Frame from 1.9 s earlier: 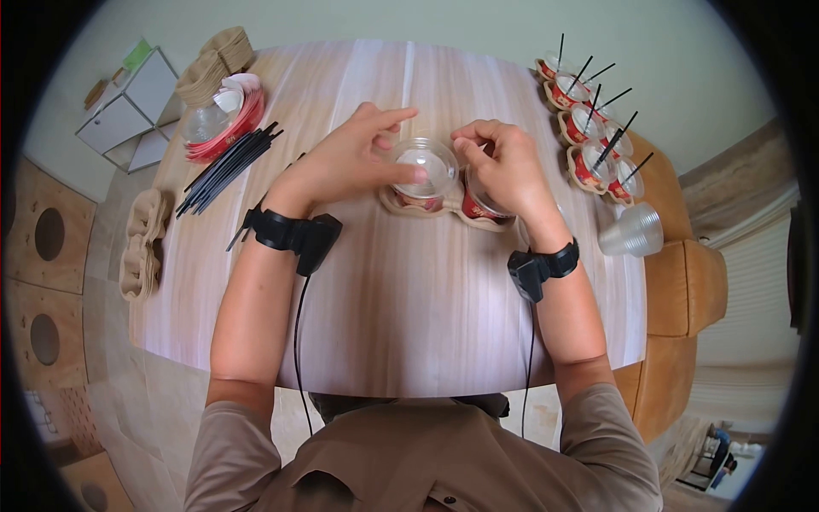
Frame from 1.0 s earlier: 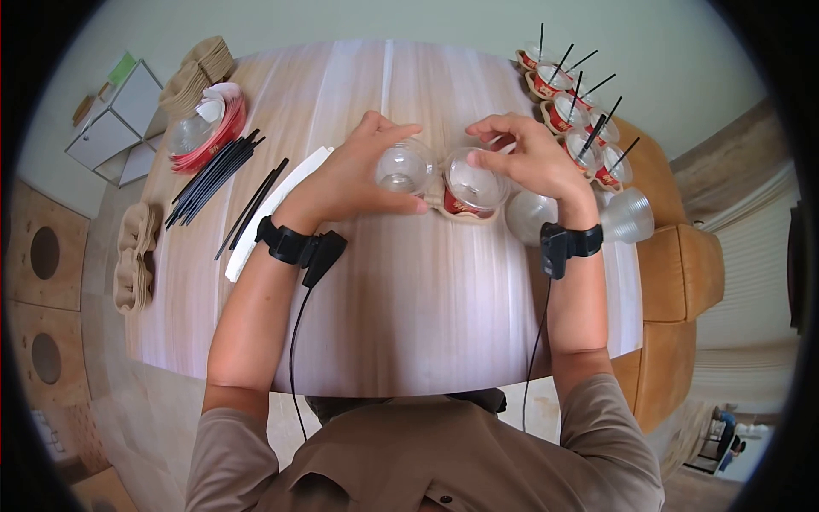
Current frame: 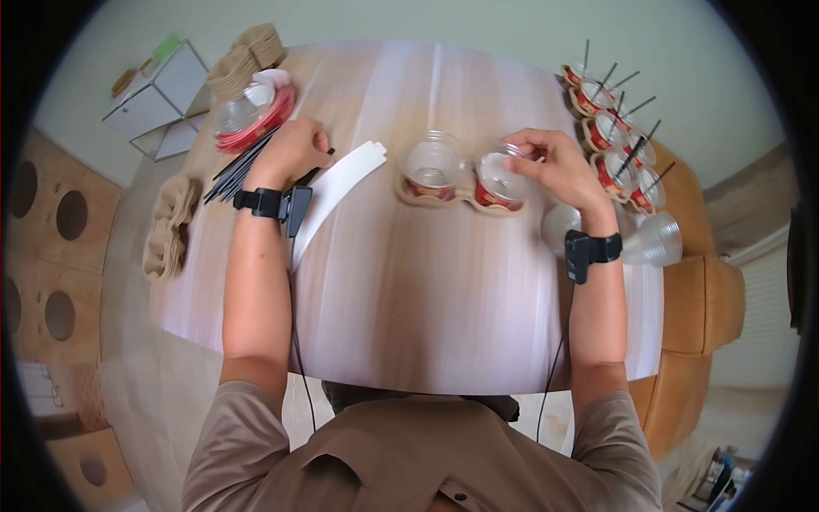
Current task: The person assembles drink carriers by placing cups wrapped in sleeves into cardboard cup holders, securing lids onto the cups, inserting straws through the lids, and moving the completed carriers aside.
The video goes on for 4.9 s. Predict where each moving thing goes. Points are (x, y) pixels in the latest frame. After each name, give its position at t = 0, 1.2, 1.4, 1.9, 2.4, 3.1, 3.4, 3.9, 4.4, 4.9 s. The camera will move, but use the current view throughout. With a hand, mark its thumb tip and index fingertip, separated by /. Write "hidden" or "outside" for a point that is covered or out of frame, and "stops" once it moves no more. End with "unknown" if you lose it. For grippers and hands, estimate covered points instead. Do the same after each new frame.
thick black straw: (314, 169) (382, 93) (394, 99) (415, 111) (426, 143) stops
thin black straw: (291, 190) (291, 190) (291, 190) (291, 190) (291, 190) (291, 190) (291, 190) (306, 173) (297, 171) (294, 29)
left hand: (326, 165)/(319, 153) (344, 57)/(350, 50) (370, 67)/(372, 57) (409, 91)/(400, 78) (425, 127)/(417, 127) (309, 161)/(302, 159) (314, 178)/(305, 172) (314, 172)/(303, 166) (310, 168)/(303, 154) (333, 91)/(335, 82)

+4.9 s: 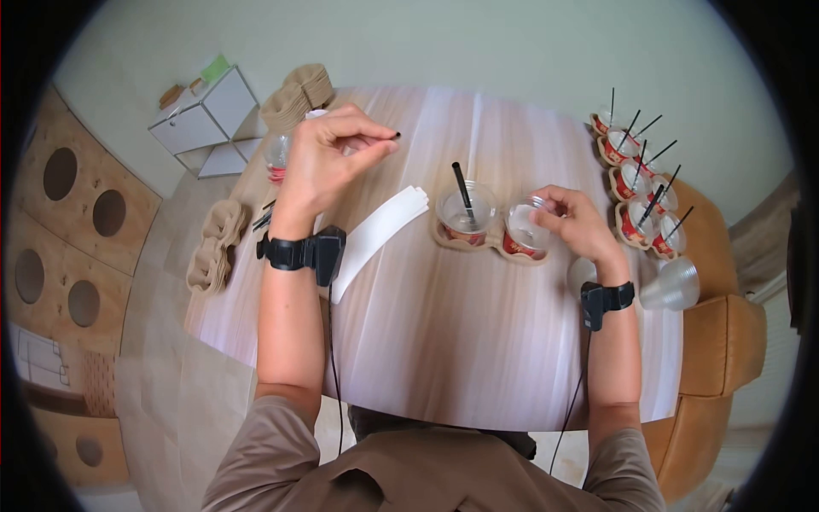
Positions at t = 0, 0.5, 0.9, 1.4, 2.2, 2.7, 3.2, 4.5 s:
cardboard two-cup carrier: (491, 242) (491, 242) (489, 247) (488, 248) (486, 248) (485, 253) (485, 253) (519, 148)
lidded clear cup with red sleeve: (465, 214) (465, 214) (470, 227) hidden hidden (457, 222) (461, 221) (496, 129)
lidded clear cup with red sleeve: (527, 229) (527, 229) (523, 233) (521, 233) (518, 233) (523, 240) (522, 247) (544, 141)
thick black straw: (463, 191) (463, 191) (472, 221) (443, 173) (440, 173) (453, 204) (459, 202) (495, 109)
thin black straw: (392, 136) (485, 158) (515, 189) (523, 206) (535, 214) (538, 231) (529, 230) (547, 116)
left hand: (387, 145)/(388, 137) (439, 127)/(442, 119) (498, 170)/(503, 156) (512, 190)/(516, 185) (512, 195)/(512, 188) (432, 232)/(448, 174) (455, 252)/(472, 186) (509, 145)/(486, 109)
right hand: (532, 217)/(531, 206) (531, 214)/(528, 204) (532, 204)/(524, 205) (529, 205)/(524, 207) (527, 203)/(520, 204) (552, 219)/(534, 201) (533, 238)/(524, 232) (574, 223)/(574, 201)

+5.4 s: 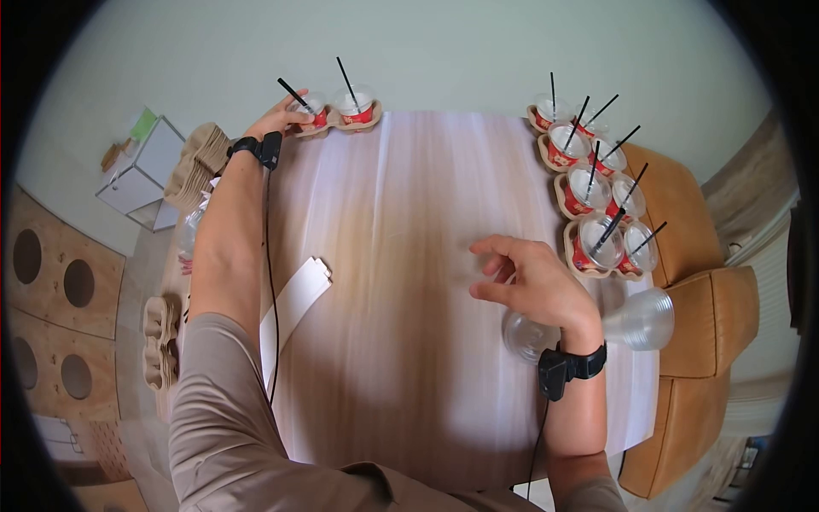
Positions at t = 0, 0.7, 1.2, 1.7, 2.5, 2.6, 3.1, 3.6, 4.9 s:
cardboard two-cup carrier: (159, 342) (159, 342) (155, 333) (144, 339) (404, 336) (422, 336) (437, 339) (342, 368) (342, 368)
red paper sleeve with white back: (289, 307) (289, 307) (289, 307) (289, 307) (289, 307) (289, 307) (289, 307) (301, 293) (268, 275)
clear plastic cup: (639, 320) (639, 320) (639, 320) (639, 320) (639, 320) (639, 320) (642, 320) (642, 316) (406, 325)
left hand: (312, 115)/(307, 92) (201, 287)/(189, 262) (168, 339)/(139, 314) (156, 342)/(132, 315) (401, 314)/(417, 256) (404, 313)/(422, 254) (384, 311)/(391, 238) (323, 304)/(305, 250) (228, 295)/(241, 217)
right hand: (479, 292)/(480, 255) (488, 286)/(479, 250) (485, 286)/(475, 250) (489, 287)/(478, 255) (681, 237)/(676, 236) (670, 257)/(671, 255) (659, 296)/(664, 290) (676, 282)/(676, 280) (437, 281)/(445, 281)

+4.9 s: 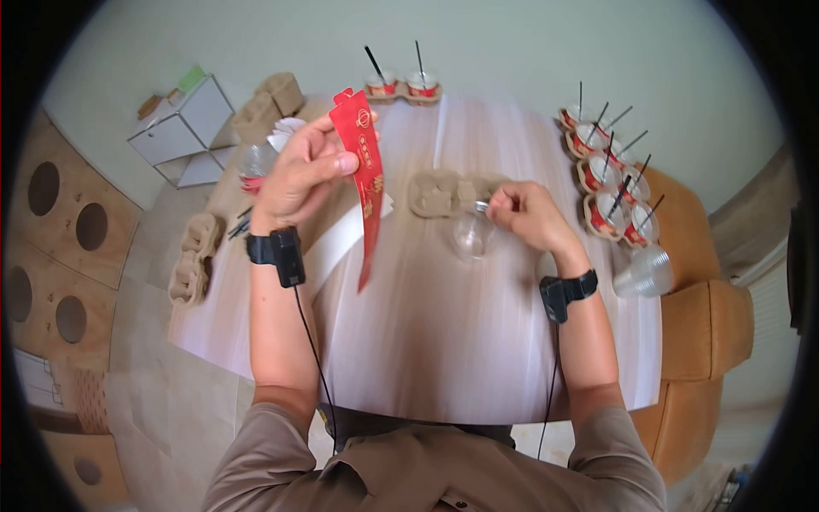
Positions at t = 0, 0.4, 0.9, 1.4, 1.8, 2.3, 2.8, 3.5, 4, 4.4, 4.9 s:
red paper sleeve with white back: (366, 173) (476, 168) (489, 179) (481, 188) (475, 196) (468, 210) (464, 222) (453, 217) (464, 227) (466, 228) (457, 232)
left hand: (358, 156)/(370, 113) (414, 157)/(418, 122) (422, 164)/(426, 170) (397, 162)/(408, 193) (394, 166)/(405, 197) (405, 198)/(408, 205) (427, 213)/(423, 217) (408, 205)/(408, 209) (419, 205)/(428, 200) (426, 202)/(424, 204) (428, 184)/(417, 180)
right hand: (491, 212)/(496, 215) (502, 176)/(492, 185) (514, 193)/(521, 203) (515, 193)/(521, 204) (512, 202)/(516, 211) (504, 211)/(507, 218) (491, 216)/(500, 228) (497, 211)/(497, 220) (505, 216)/(505, 223) stops

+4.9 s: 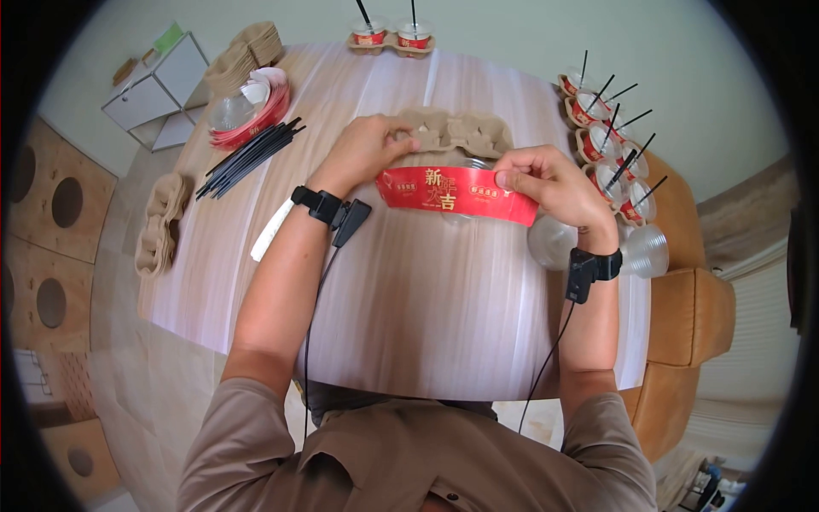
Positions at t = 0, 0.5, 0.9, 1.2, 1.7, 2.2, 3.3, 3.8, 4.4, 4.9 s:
red paper sleeve with white back: (448, 189) (448, 192) (441, 237) (439, 229) (446, 214) (437, 214) (456, 211) (460, 212) (467, 211) (467, 209)
clear plastic cup: (466, 191) (466, 191) (466, 191) (466, 191) (476, 180) (479, 204) (463, 214) (468, 214) (476, 201) (475, 199)
left hand: (414, 137)/(403, 133) (441, 184)/(436, 182) (431, 230)/(428, 222) (423, 229)/(421, 220) (432, 212)/(427, 205) (414, 200)/(424, 199) (432, 192)/(447, 188) (437, 195)/(439, 196) (460, 179)/(454, 205) (461, 174)/(456, 198)
right hand: (500, 179)/(496, 188) (499, 180)/(498, 190) (514, 178)/(522, 196) (507, 182)/(526, 213) (489, 173)/(509, 215) (494, 201)/(502, 204) (469, 198)/(466, 193) (470, 195)/(468, 186) (477, 191)/(481, 185) (474, 189)/(481, 180)

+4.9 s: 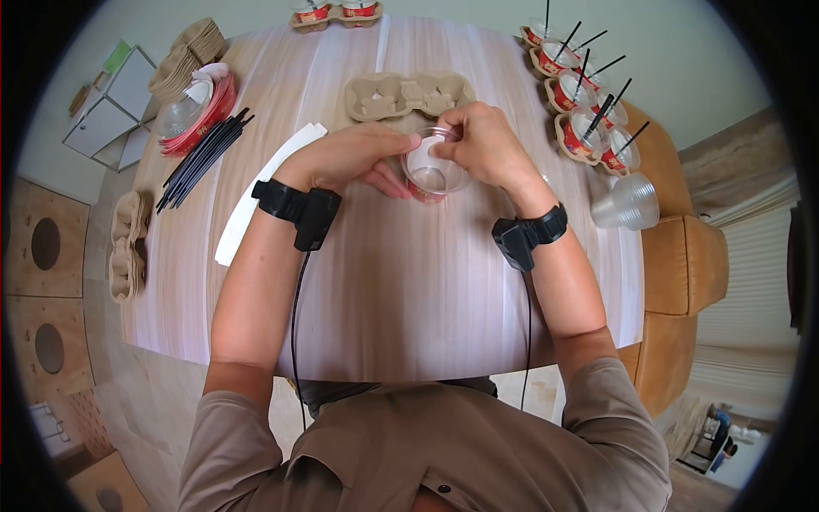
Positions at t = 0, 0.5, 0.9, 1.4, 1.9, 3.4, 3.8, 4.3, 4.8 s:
cardboard two-cup carrier: (408, 96) (408, 96) (408, 95) (428, 152) (428, 154) (428, 154) (419, 143) (408, 112) (409, 112)
red paper sleeve with white back: (430, 174) (430, 174) (430, 182) (470, 148) (466, 159) (464, 160) (449, 109) stops
clear plastic cup: (435, 163) (435, 163) (437, 167) (478, 135) (474, 145) (471, 148) (452, 100) stops
left hand: (418, 137)/(418, 164) (417, 137)/(415, 165) (373, 125)/(377, 105) (370, 183)/(381, 163) (374, 187)/(382, 166) (376, 189)/(384, 167) (371, 180)/(377, 158) (369, 142)/(376, 119) (365, 139)/(381, 107)
right hand: (437, 152)/(444, 142) (438, 152)/(447, 143) (441, 154)/(447, 142) (482, 120)/(490, 115) (478, 131)/(487, 124) (473, 137)/(477, 128) (511, 110)/(513, 101) (660, 188)/(663, 185) (641, 190)/(644, 183)

